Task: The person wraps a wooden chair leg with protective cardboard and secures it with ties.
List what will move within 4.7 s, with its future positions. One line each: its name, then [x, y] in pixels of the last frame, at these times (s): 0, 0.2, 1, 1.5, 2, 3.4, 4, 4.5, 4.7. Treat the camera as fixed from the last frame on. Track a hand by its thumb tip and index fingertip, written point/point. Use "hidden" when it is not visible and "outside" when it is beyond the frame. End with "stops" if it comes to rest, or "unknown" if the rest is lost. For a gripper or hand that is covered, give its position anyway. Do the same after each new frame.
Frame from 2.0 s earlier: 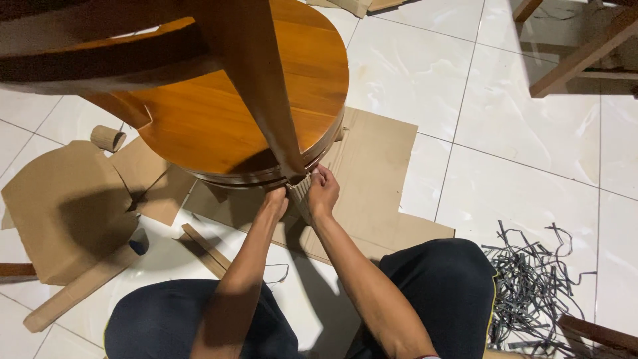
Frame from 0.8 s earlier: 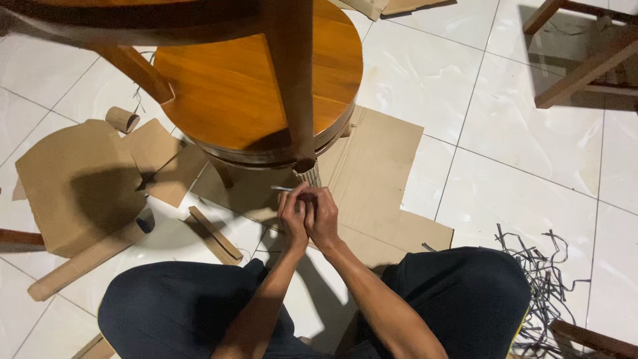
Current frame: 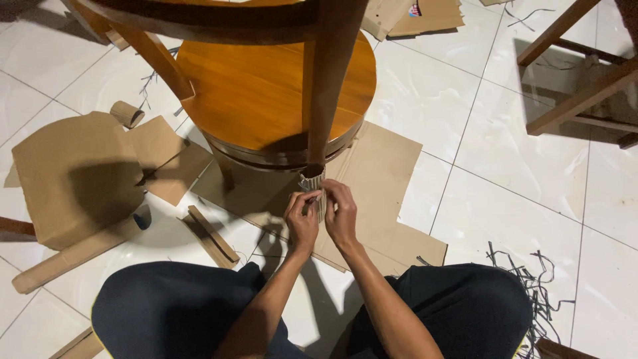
black plastic tie: [316, 193] [311, 193] [313, 195] [321, 190] [324, 184] [324, 184] [323, 182] [320, 188] [313, 192]
left hand: [316, 201]/[322, 193] [316, 200]/[320, 195] [323, 195]/[316, 193] [307, 194]/[302, 186] [311, 195]/[299, 177] [314, 191]/[320, 182] [322, 192]/[321, 179] [314, 197]/[318, 190] [313, 201]/[317, 192]
right hand: [328, 192]/[322, 187] [321, 196]/[313, 190] [314, 190]/[304, 192] [323, 186]/[313, 188] [326, 182]/[317, 187] [326, 187]/[324, 184] [324, 184]/[321, 182] [327, 181]/[323, 183] [317, 188]/[312, 189]

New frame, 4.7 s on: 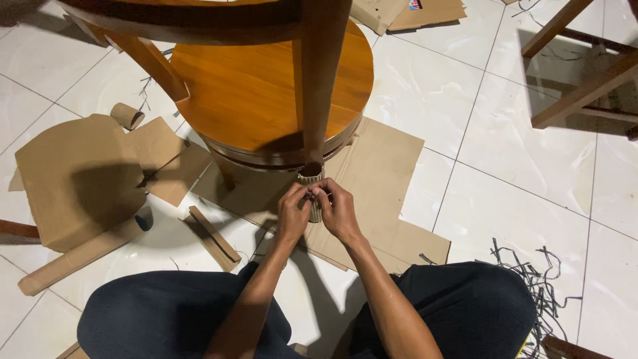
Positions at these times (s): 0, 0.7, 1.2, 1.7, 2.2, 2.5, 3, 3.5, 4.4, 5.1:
black plastic tie: [311, 192] [314, 193] [315, 192] [321, 206] [316, 197] [313, 190] [317, 191] [318, 196] [324, 184] [322, 185]
left hand: [311, 202]/[316, 192] [313, 198]/[317, 193] [312, 198]/[315, 191] [322, 205]/[325, 206] [324, 198]/[321, 198] [309, 195]/[311, 185] [315, 200]/[318, 200] [319, 202]/[295, 185] [322, 196]/[301, 184] [318, 190]/[313, 184]
right hand: [315, 189]/[311, 190] [327, 186]/[316, 176] [319, 193]/[314, 188] [317, 197]/[309, 192] [316, 196]/[307, 198] [315, 190]/[309, 192] [324, 190]/[316, 188] [324, 192]/[320, 192] [337, 190]/[334, 190] [330, 189]/[327, 190]

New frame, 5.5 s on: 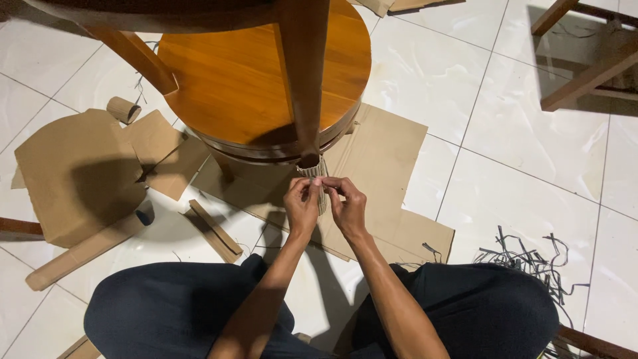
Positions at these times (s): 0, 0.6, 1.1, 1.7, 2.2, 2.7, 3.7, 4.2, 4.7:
left hand: [319, 182]/[320, 183] [314, 185]/[316, 190] [327, 196]/[328, 200] [315, 186]/[302, 173] [328, 165]/[312, 170] [321, 190]/[303, 171] [314, 181]/[315, 179] [319, 179]/[318, 178] [319, 178]/[318, 178]
right hand: [328, 185]/[324, 183] [331, 181]/[328, 178] [328, 182]/[325, 184] [332, 181]/[331, 182] [325, 183]/[325, 182] [320, 188]/[320, 188] [325, 185]/[327, 187] [316, 191]/[318, 195] [322, 180]/[322, 189]

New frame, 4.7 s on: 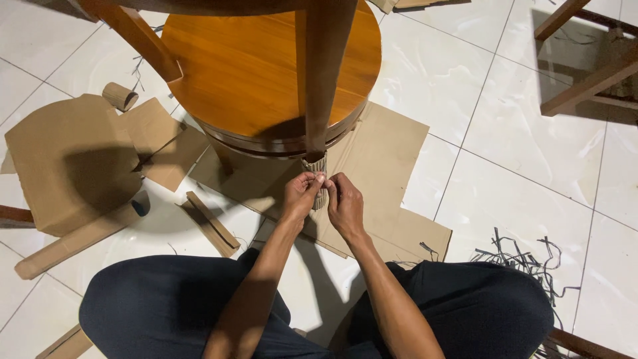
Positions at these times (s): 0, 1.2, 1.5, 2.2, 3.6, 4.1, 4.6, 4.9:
left hand: [323, 177]/[322, 178] [319, 179]/[319, 189] [319, 180]/[317, 188] [321, 191]/[319, 189] [309, 197]/[310, 194] [315, 179]/[314, 182] [320, 176]/[320, 176] [325, 175]/[323, 177]
right hand: [328, 180]/[327, 189] [324, 182]/[317, 185] [322, 180]/[316, 185] [339, 171]/[339, 173] [331, 159]/[335, 154] [331, 158]/[335, 155] stops

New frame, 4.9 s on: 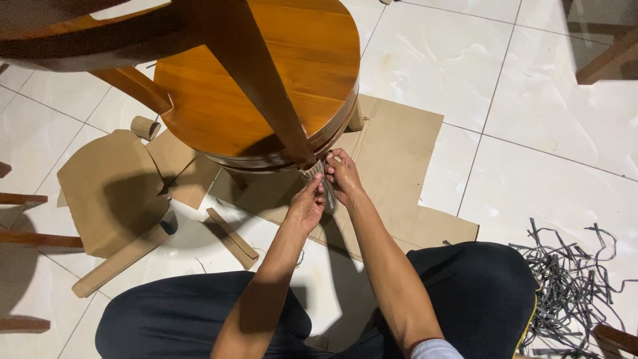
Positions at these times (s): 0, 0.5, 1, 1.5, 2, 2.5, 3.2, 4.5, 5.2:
left hand: [321, 176]/[320, 177] [323, 176]/[322, 177] [320, 174]/[321, 176] [320, 174]/[323, 179] [323, 182]/[327, 180] [314, 187]/[313, 181] [326, 165]/[326, 166] [329, 169]/[330, 170] [326, 171]/[327, 170]
right hand: [327, 155]/[330, 154] [327, 154]/[330, 152] [327, 154]/[330, 153] [336, 163]/[332, 172] [324, 177]/[323, 176] [324, 171]/[323, 173] [333, 165]/[330, 165] [333, 162]/[332, 161] [328, 165]/[328, 166]

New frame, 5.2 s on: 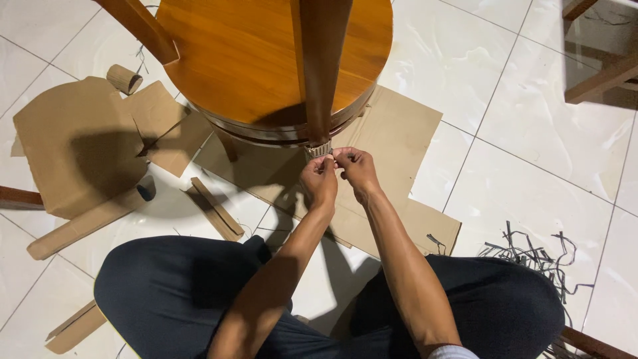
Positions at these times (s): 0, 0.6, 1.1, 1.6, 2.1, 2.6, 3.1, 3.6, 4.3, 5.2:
black plastic tie: hidden hidden hidden hidden hidden hidden [166, 291] [182, 276] [231, 211] [333, 175]
left hand: [331, 159]/[331, 159] [334, 160]/[332, 154] [329, 158]/[328, 156] [321, 165]/[324, 160] [280, 225]/[276, 220] [242, 244]/[242, 237] [209, 262]/[193, 265] [208, 262]/[199, 270] [227, 200]/[219, 197] [302, 178]/[296, 179]
right hand: [335, 153]/[333, 154] [333, 152]/[330, 156] [335, 154]/[338, 147] [344, 151]/[347, 148] [322, 187]/[322, 182] [286, 236]/[279, 227] [285, 248]/[278, 237] [280, 247]/[276, 239] [238, 206]/[237, 213] [336, 164]/[332, 160]

